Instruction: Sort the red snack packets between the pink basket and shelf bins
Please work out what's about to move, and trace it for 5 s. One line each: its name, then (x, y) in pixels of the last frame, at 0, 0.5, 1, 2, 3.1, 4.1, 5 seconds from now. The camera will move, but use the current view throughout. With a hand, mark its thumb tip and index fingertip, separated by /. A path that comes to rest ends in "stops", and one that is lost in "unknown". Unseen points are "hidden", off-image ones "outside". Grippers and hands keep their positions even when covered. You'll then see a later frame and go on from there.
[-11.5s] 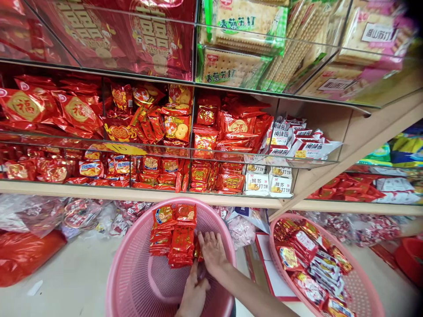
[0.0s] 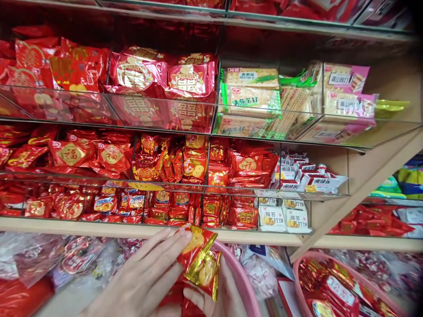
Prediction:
red and gold cracker packet: (196, 245) (206, 268) (201, 279) (195, 287) (159, 276) (168, 279) (153, 266)
red and gold cracker packet bunch: (206, 271) (215, 280) (209, 292) (204, 300) (198, 281) (199, 289) (218, 282)
left hand: (178, 301)/(186, 269) outside/(203, 285) (192, 312)/(197, 310) (187, 306)/(207, 257) (143, 271)/(170, 264) (159, 246)/(182, 301) (148, 251)/(167, 264)
right hand: (219, 255)/(191, 253) (228, 255)/(200, 251) (213, 258)/(195, 256) (211, 261)/(192, 259) (212, 263)/(192, 262) (209, 265)/(191, 268) (209, 274)/(205, 281)

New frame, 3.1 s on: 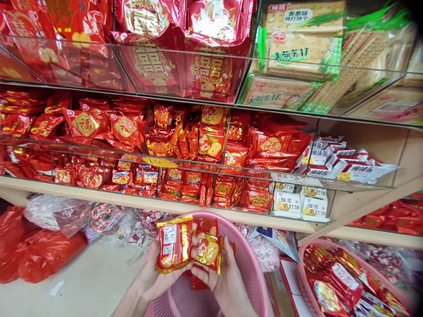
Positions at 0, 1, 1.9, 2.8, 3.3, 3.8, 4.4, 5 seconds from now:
red and gold cracker packet: (174, 244) (182, 248) (167, 235) (185, 255) (183, 242) (176, 241) (181, 252) (183, 261)
red and gold cracker packet bunch: (209, 252) (210, 258) (230, 255) (247, 260) (226, 251) (221, 248) (211, 267) (213, 271)
left hand: (160, 238)/(184, 235) (174, 218)/(196, 268) (163, 221)/(180, 234) (183, 247)/(188, 238) (178, 236)/(188, 225) (173, 237)/(183, 227) (174, 245)/(188, 235) (179, 254)/(189, 241)
right hand: (223, 238)/(203, 235) (220, 240)/(202, 240) (221, 247)/(216, 253) (233, 260)/(239, 270) (221, 248)/(214, 250) (225, 259)/(224, 244) (230, 269)/(215, 265) (227, 271)/(216, 270)

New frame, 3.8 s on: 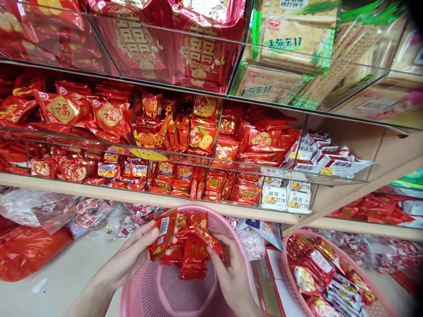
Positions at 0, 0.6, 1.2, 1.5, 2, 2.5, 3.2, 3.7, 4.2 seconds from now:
red and gold cracker packet: (163, 234) (168, 245) (169, 253) (173, 260) (176, 265) (174, 258) (175, 251) (194, 251) (202, 275)
red and gold cracker packet bunch: (209, 240) (198, 258) (200, 262) (205, 262) (208, 265) (204, 262) (202, 260) (203, 260) (210, 284)
left hand: (160, 230)/(171, 221) (161, 238)/(176, 228) (165, 248)/(177, 234) (165, 258)/(179, 233) (170, 267)/(185, 237) (169, 257)/(182, 232) (180, 259)/(185, 230) (193, 270)/(202, 228) (196, 297)/(214, 255)
right hand: (213, 250)/(212, 236) (216, 259)/(202, 256) (214, 262)/(203, 261) (210, 268)/(208, 261) (216, 265)/(212, 264) (207, 270)/(207, 260) (204, 269)/(207, 257) (192, 268)/(191, 259) (202, 299)/(198, 279)

